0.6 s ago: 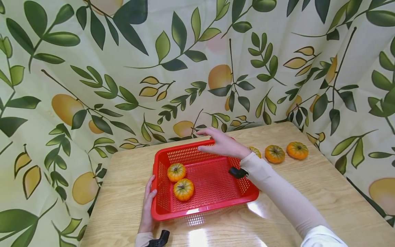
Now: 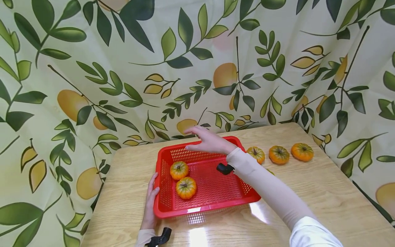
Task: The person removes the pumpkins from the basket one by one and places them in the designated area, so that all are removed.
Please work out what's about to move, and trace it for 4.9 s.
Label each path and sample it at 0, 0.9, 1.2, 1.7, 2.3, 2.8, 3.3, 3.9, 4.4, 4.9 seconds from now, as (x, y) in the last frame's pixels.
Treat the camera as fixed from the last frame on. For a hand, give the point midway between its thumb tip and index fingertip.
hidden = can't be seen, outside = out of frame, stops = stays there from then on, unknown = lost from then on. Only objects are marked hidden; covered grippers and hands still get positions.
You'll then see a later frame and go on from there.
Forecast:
small orange pumpkin: (179, 170) (179, 170) (179, 170) (179, 170) (178, 171) (178, 171) (178, 172) (186, 168) (194, 161) (207, 156)
right hand: (186, 142) (172, 153) (172, 157) (173, 164) (173, 171) (173, 174) (174, 177) (182, 172) (189, 166) (202, 160)

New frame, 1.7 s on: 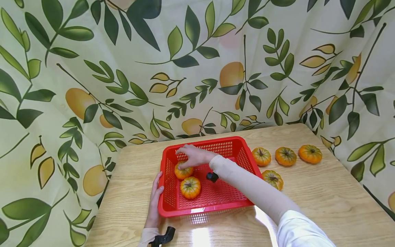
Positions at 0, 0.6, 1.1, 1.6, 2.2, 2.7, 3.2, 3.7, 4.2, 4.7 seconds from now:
small orange pumpkin: (183, 170) (183, 170) (182, 170) (183, 171) (191, 168) (199, 162) (212, 157) (226, 154) (237, 151) (254, 149)
right hand: (178, 163) (177, 171) (178, 174) (179, 176) (186, 172) (194, 166) (207, 160) (221, 157) (231, 153) (250, 149)

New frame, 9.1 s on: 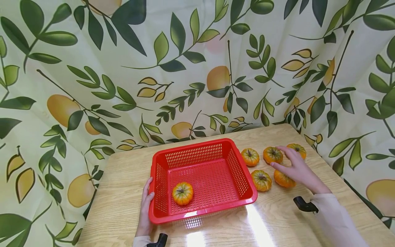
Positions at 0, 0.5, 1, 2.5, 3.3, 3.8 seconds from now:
right hand: (278, 156) (259, 146) (235, 143) (182, 169) (180, 192) (180, 199)

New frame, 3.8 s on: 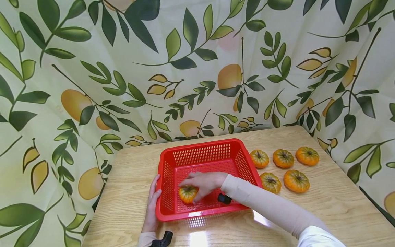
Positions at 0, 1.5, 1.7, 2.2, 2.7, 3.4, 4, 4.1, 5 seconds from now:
small orange pumpkin: (189, 193) (193, 195) (194, 195) (191, 188) (194, 183) (205, 178) (217, 175) (220, 175) (240, 160)
right hand: (187, 198) (191, 200) (191, 200) (186, 192) (188, 187) (200, 181) (211, 177) (213, 177) (235, 161)

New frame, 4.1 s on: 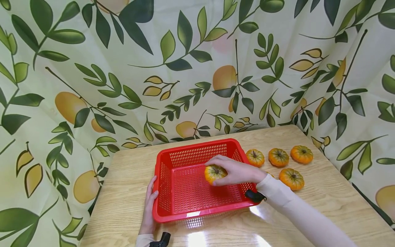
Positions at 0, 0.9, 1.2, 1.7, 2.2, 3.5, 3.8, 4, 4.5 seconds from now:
small orange pumpkin: (216, 174) (236, 159) (243, 156) (257, 153) (272, 151) (304, 152) (311, 153) (314, 154) (317, 159)
right hand: (210, 177) (231, 160) (238, 156) (252, 151) (269, 149) (303, 147) (310, 146) (313, 148) (316, 152)

